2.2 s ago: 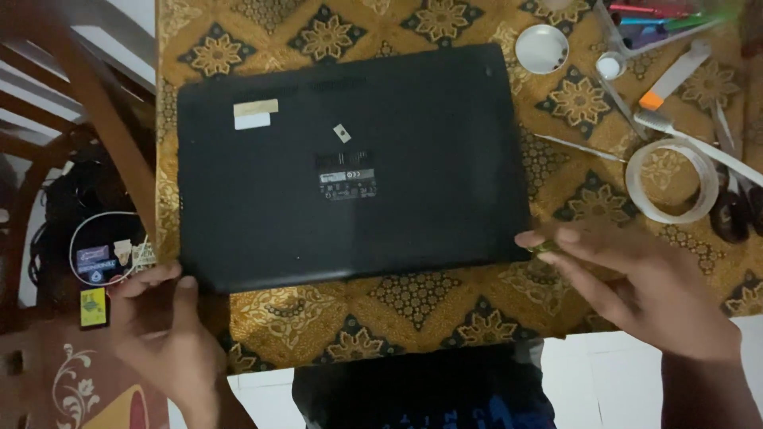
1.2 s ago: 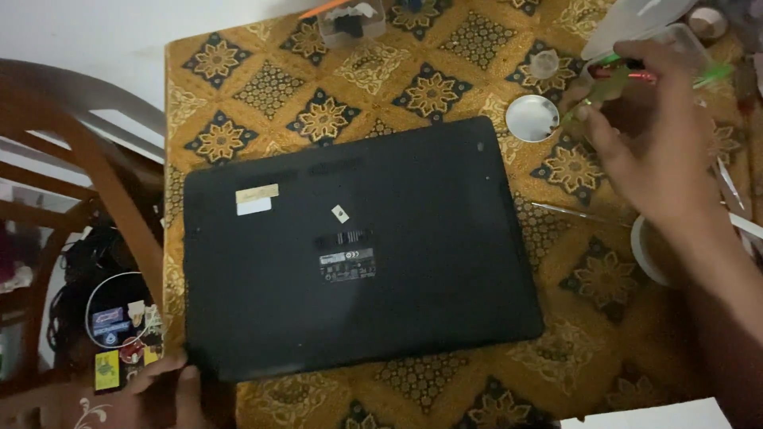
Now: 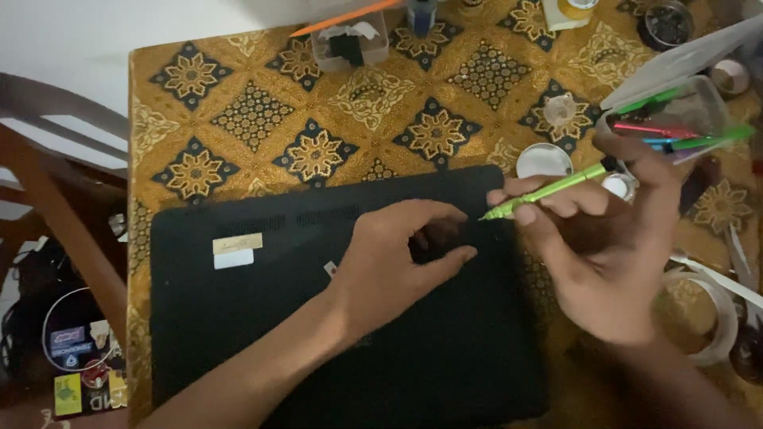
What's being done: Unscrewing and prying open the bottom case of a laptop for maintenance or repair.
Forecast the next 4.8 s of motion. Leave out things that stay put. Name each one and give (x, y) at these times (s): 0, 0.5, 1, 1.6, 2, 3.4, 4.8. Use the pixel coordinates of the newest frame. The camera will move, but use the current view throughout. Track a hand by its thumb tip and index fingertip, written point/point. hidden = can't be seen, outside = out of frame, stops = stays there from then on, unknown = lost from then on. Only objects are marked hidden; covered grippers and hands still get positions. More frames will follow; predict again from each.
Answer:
green precision screwdriver: (546, 192) (564, 194) (602, 183) (668, 159) stops
left hand: (471, 254)/(468, 217) (454, 232)/(454, 225) (476, 164)/(453, 189) (485, 163)/(492, 152) (484, 158)/(492, 157) (486, 157)/(486, 160) (484, 161)/(486, 169)
right hand: (526, 212)/(593, 142) (549, 215)/(613, 143) (570, 189)/(609, 152) (664, 158)/(645, 146) (684, 152)/(656, 143) (676, 148)/(657, 142) (666, 156)/(654, 135)

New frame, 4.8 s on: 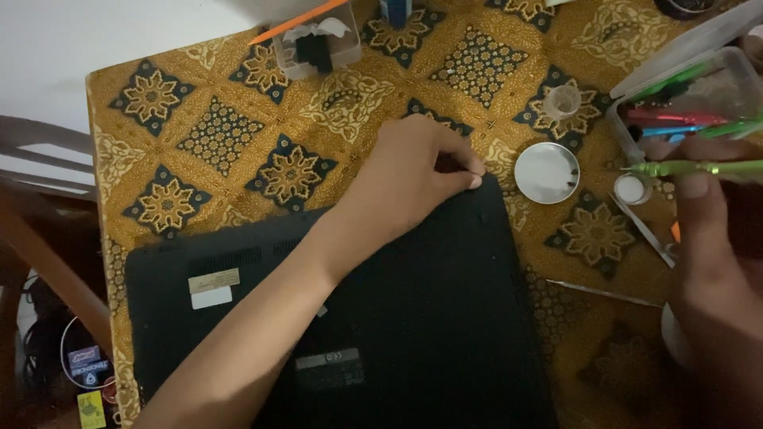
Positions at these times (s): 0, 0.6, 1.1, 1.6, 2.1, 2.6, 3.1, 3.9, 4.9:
green precision screwdriver: (701, 168) (702, 167) (705, 168) (704, 168) (708, 167) (710, 168) (716, 168) (676, 159) (682, 160)
left hand: (477, 174)/(481, 183) (478, 180)/(485, 183) (464, 184)/(484, 180) (474, 177)/(483, 181) (471, 178)/(475, 185) (479, 177)/(480, 184) (480, 194)/(481, 191) (478, 178)/(492, 175) (503, 177)/(503, 157)
right hand: (692, 169)/(677, 140) (701, 169)/(685, 144) (700, 168)/(682, 146) (702, 170)/(678, 147) (708, 167)/(684, 148) (710, 169)/(685, 144) (709, 169)/(692, 141) (625, 182)/(669, 113) (631, 184)/(713, 110)

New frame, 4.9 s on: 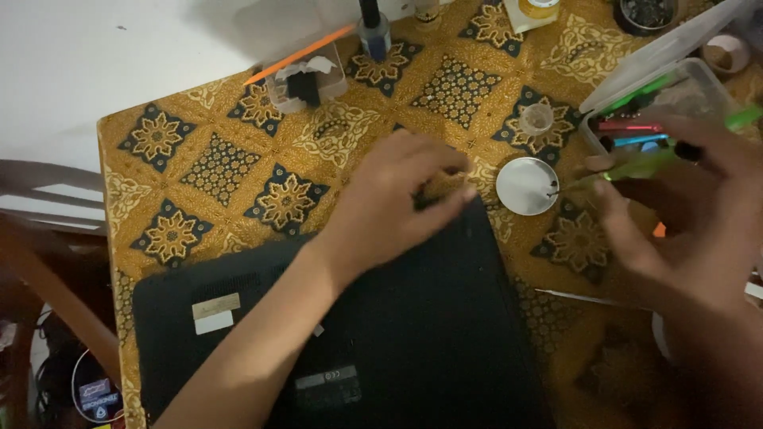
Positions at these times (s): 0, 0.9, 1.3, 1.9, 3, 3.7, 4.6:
green precision screwdriver: (638, 167) (644, 197) (648, 215) (328, 196) (266, 226) (281, 225) (261, 223)
left hand: (473, 191)/(473, 173) (514, 227)/(514, 222) (518, 235)/(520, 229) (340, 236)/(343, 227) (283, 250)/(293, 245) (268, 258)/(286, 247) (266, 252)/(283, 244)
right hand: (596, 191)/(658, 120) (594, 217)/(593, 192) (588, 235)/(665, 168) (355, 220)/(311, 163) (296, 247)/(263, 205) (301, 246)/(277, 207) (290, 245)/(248, 202)

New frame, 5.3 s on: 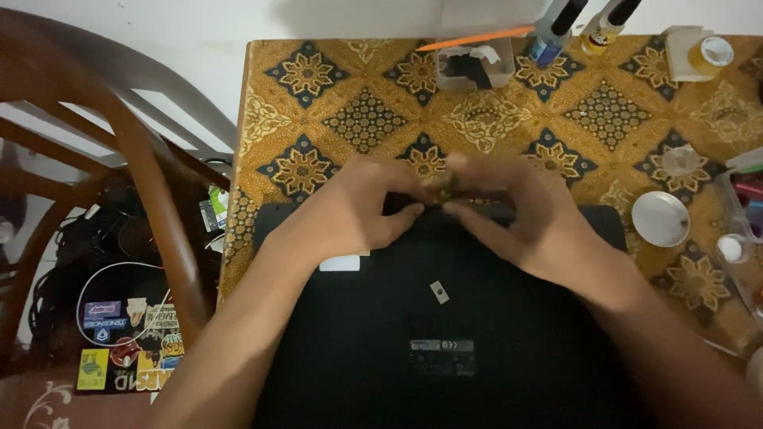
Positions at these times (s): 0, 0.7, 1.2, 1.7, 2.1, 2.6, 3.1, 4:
green precision screwdriver: (447, 186) (457, 179) (455, 182) (456, 184) (459, 182) (460, 178) (444, 191) outside
left hand: (423, 209)/(436, 210) (422, 207)/(434, 208) (421, 208)/(430, 212) (427, 220)/(430, 209) (431, 220)/(429, 209) (431, 220)/(426, 210) (430, 220)/(419, 216) (432, 219)/(434, 207)
right hand: (450, 210)/(440, 176) (445, 207)/(463, 147) (446, 206)/(445, 180) (451, 208)/(466, 149) (451, 207)/(470, 150) (447, 203)/(464, 154) (430, 205)/(442, 160) (690, 186)/outside

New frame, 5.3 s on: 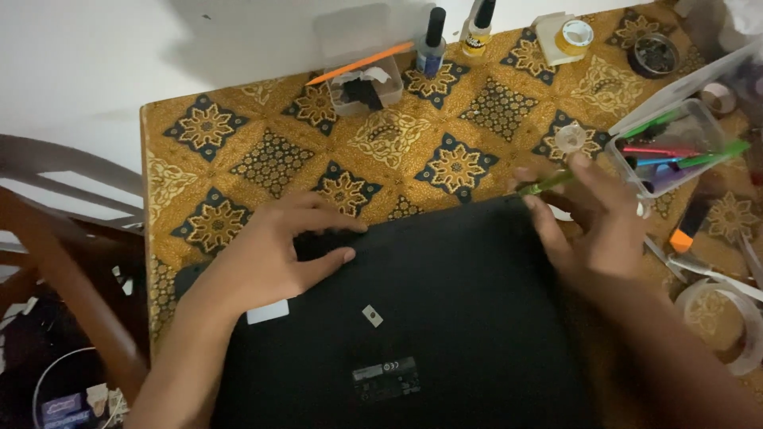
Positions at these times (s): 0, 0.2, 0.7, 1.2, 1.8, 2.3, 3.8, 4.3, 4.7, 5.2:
green precision screwdriver: (548, 182) (549, 180) (545, 184) (550, 175) (550, 183) (560, 172) (556, 178) (548, 186) (704, 145) (647, 158)
right hand: (533, 205)/(573, 156) (523, 201)/(542, 163) (521, 198)/(543, 163) (531, 196)/(579, 154) (517, 187)/(549, 194) (521, 194)/(538, 182) (520, 191)/(554, 171) (519, 202)/(548, 146) (652, 168)/(684, 119) (616, 190)/(669, 123)

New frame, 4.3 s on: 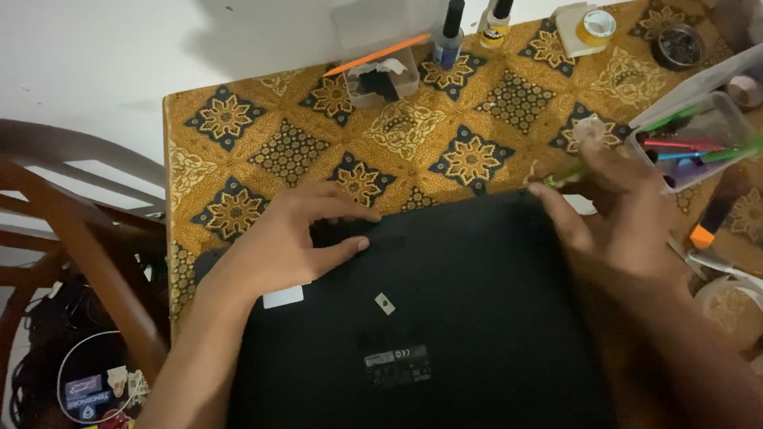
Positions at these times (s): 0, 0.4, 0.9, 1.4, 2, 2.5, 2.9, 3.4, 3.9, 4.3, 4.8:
green precision screwdriver: (566, 176) (731, 136) (670, 149) (697, 141) (504, 233) (511, 238) (472, 221) (208, 199) (243, 186) stops
left hand: (366, 241)/(380, 217) (369, 243)/(382, 218) (368, 241)/(384, 219) (369, 242)/(384, 218) (432, 299)/(439, 264) (415, 275)/(419, 270) (198, 250)/(201, 236) (202, 260)/(214, 256) (211, 258)/(226, 251) (200, 272)/(220, 248) (195, 273)/(212, 245)
right hand: (536, 193)/(567, 136) (676, 159)/(711, 109) (636, 182)/(694, 113) (647, 177)/(725, 110) (479, 265)/(541, 197) (482, 267)/(545, 208) (454, 252)/(476, 194) (209, 234)/(185, 170) (244, 223)/(225, 158) stops

